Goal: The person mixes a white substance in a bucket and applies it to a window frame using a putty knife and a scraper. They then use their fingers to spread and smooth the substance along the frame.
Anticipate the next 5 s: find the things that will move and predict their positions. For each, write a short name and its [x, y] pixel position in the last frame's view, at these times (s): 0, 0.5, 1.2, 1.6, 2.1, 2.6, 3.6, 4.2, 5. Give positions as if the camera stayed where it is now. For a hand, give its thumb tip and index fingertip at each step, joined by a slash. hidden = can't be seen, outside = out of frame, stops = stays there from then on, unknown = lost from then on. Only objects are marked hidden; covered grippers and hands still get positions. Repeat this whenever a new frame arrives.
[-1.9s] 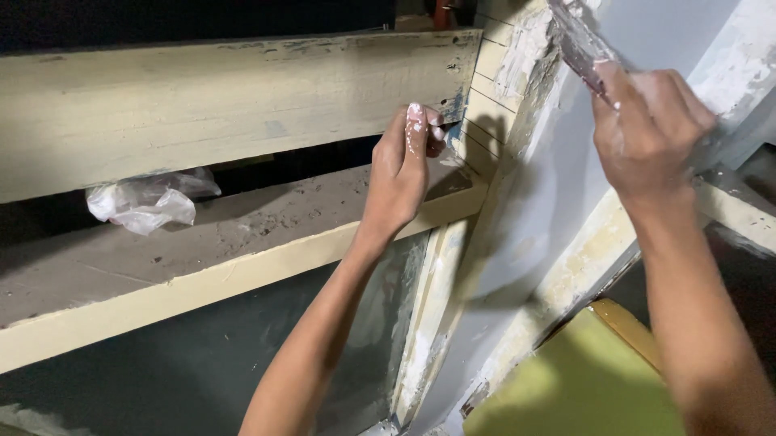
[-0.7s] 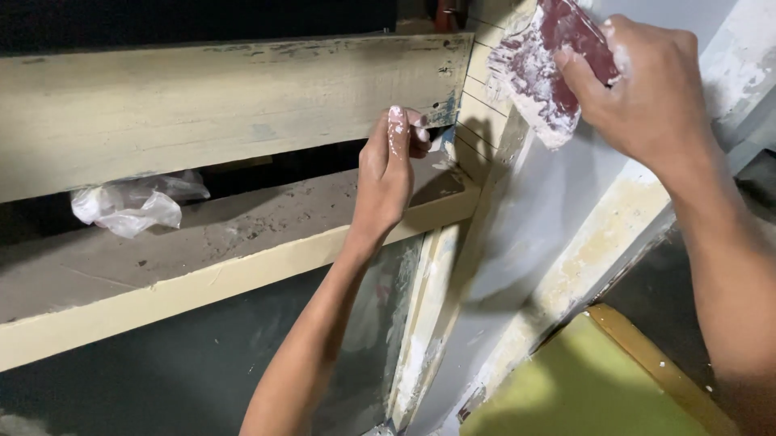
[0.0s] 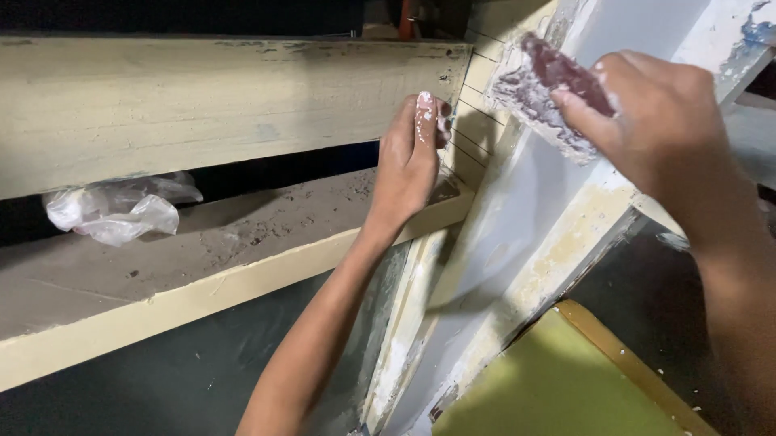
dark red plastic putty scraper: [554, 94] [533, 38] [527, 89] [553, 62] [641, 47] [546, 89] [595, 100] [593, 129] [509, 129]
left hand: [426, 102]/[447, 116] [417, 100]/[439, 116] [409, 105]/[428, 116] [418, 101]/[433, 121] [423, 105]/[435, 117] [431, 110]/[447, 123] [438, 114]/[450, 130] [440, 117]/[452, 132] [412, 112]/[435, 126]
right hand: [567, 103]/[600, 101] [547, 48]/[580, 38] [534, 87]/[558, 86] [566, 54]/[593, 60] [665, 73]/[665, 64] [555, 128]/[558, 149] [588, 129]/[603, 138] [584, 154]/[602, 173] [496, 163]/[514, 148]

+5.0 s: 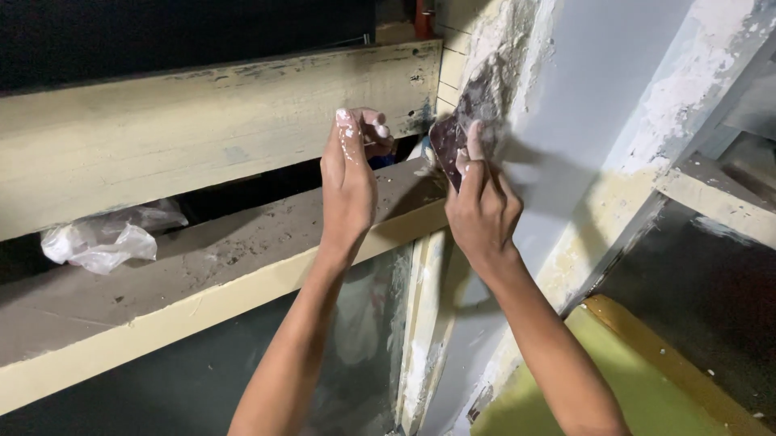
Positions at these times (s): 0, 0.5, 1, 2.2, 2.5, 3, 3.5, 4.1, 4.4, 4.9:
dark red plastic putty scraper: [470, 119] [561, 78] [534, 69] [481, 100] [482, 141] [523, 80] [512, 31] [600, 24] [539, 75] [483, 108]
left hand: [345, 117]/[382, 126] [363, 115]/[395, 132] [387, 105]/[415, 123] [359, 107]/[393, 118] [356, 106]/[393, 121] [351, 106]/[391, 120] [356, 108]/[392, 118] [348, 107]/[385, 112] [352, 108]/[391, 117] [343, 112]/[383, 126]
right hand: [463, 156]/[476, 138] [573, 102]/[577, 108] [543, 96]/[556, 105] [481, 134]/[488, 118] [482, 183]/[489, 175] [539, 95]/[552, 82] [549, 17]/outside [599, 57]/[627, 34] [542, 107]/[561, 119] [492, 140]/[498, 148]

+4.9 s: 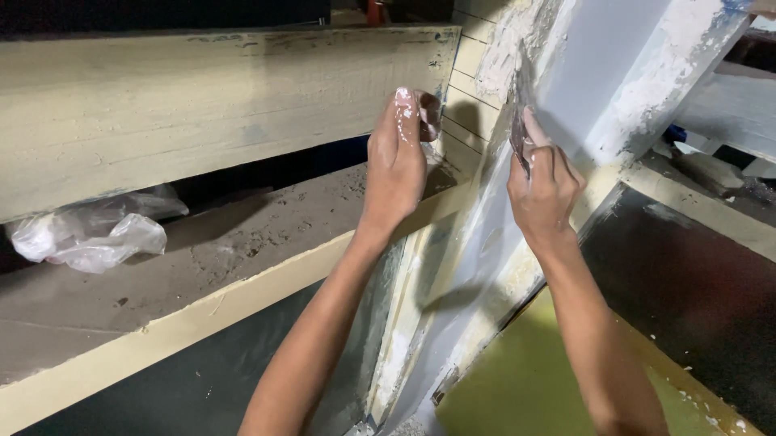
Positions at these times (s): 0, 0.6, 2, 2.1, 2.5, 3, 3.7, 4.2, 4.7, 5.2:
dark red plastic putty scraper: [523, 107] [504, 98] [478, 142] [472, 148] [482, 133] [476, 142] [471, 157] [486, 104] [493, 88] [495, 103]
left hand: [406, 95]/[431, 115] [393, 100]/[414, 108] [378, 103]/[400, 101] [376, 106]/[397, 106] [364, 108]/[388, 106] [367, 111]/[392, 110] [363, 113]/[388, 113] [360, 112]/[386, 110] stops
right hand: [527, 139]/[534, 147] [509, 122]/[515, 118] [474, 173]/[476, 175] [467, 171]/[476, 173] [478, 165]/[478, 161] [468, 163]/[482, 164] [472, 178]/[485, 182] [485, 133]/[494, 144] [481, 123]/[488, 132] [474, 122]/[490, 130]

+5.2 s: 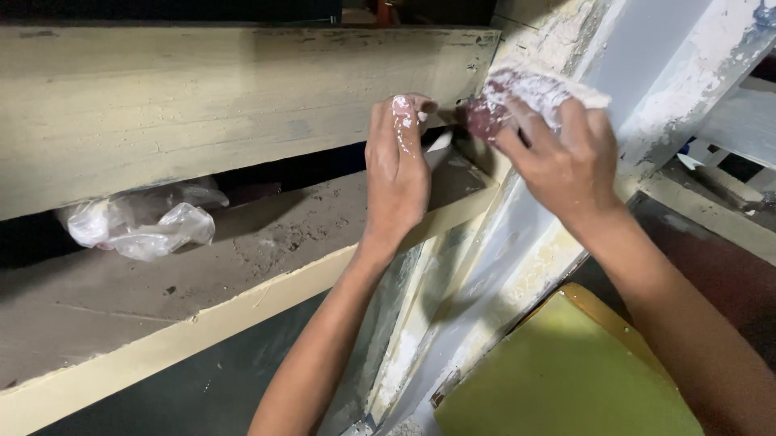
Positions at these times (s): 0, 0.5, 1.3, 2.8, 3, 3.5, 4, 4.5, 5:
dark red plastic putty scraper: [531, 104] [524, 95] [548, 115] [676, 59] [632, 73] [642, 77] [650, 75] [650, 66] [622, 62]
left hand: [407, 104]/[427, 105] [413, 106]/[432, 105] [413, 109]/[435, 107] [444, 102]/[460, 104] [448, 105]/[463, 112] [462, 108]/[474, 116] [487, 102]/[493, 112] [488, 105]/[494, 114] [489, 109]/[494, 116]
right hand: [509, 122]/[523, 130] [515, 113]/[519, 119] [554, 140]/[566, 142] [655, 89]/[671, 94] [622, 97]/[663, 99] [634, 98]/[667, 89] [636, 97]/[664, 86] [637, 93]/[682, 92] [646, 68]/[673, 62]

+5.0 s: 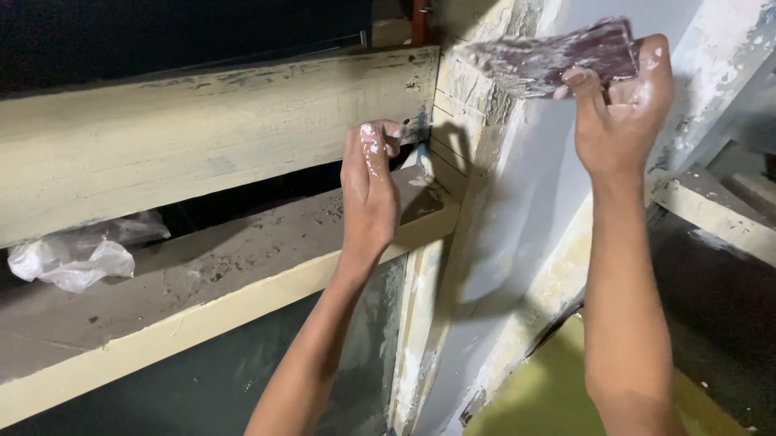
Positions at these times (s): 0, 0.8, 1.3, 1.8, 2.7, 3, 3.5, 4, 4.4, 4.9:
dark red plastic putty scraper: [552, 61] [532, 31] [628, 6] [578, 65] [403, 85] [451, 84] [455, 116] [440, 79] [440, 111] [441, 142]
left hand: [372, 134]/[397, 136] [369, 141]/[392, 142] [361, 140]/[388, 144] [368, 146]/[391, 143] [343, 147]/[366, 140] [311, 149]/[341, 139] [325, 149]/[356, 141] [319, 148]/[350, 141] [310, 144]/[343, 136] [318, 144]/[350, 140]
right hand: [580, 65]/[611, 55] [589, 20]/outside [688, 14]/outside [566, 93]/[604, 84] [422, 99]/[428, 99] [436, 116]/[438, 107] [454, 158]/[445, 156] [447, 88]/[469, 96] [429, 139]/[436, 137] [440, 162]/[441, 164]

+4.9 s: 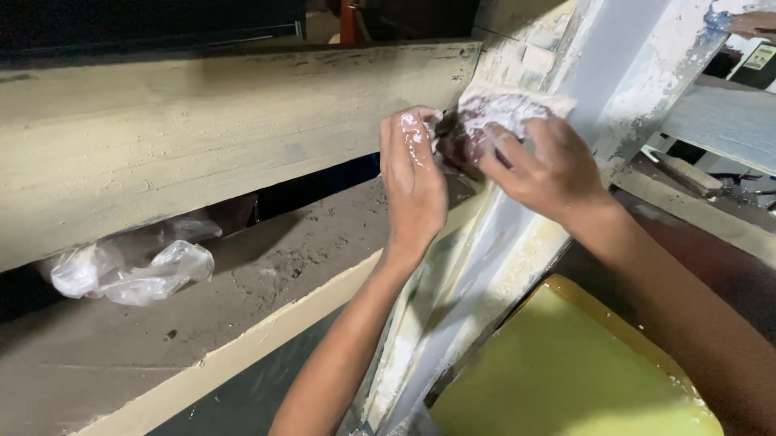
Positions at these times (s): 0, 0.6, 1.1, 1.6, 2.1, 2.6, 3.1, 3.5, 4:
dark red plastic putty scraper: [500, 125] [500, 118] [524, 84] [499, 126] [518, 96] [481, 149] [495, 72] [513, 59] [504, 113]
left hand: [414, 117]/[433, 116] [430, 120]/[437, 118] [467, 119]/[462, 108] [455, 115]/[448, 94] [447, 125]/[441, 108] [433, 139]/[430, 122] [427, 149]/[423, 131] [424, 149]/[421, 137] [423, 152]/[424, 138]
right hand: [497, 145]/[496, 147] [495, 151]/[488, 146] [505, 111]/[513, 115] [499, 158]/[494, 153] [508, 128]/[508, 133] [486, 179]/[479, 162] [518, 69]/[530, 65] [534, 61]/[538, 46] [500, 154]/[494, 140]

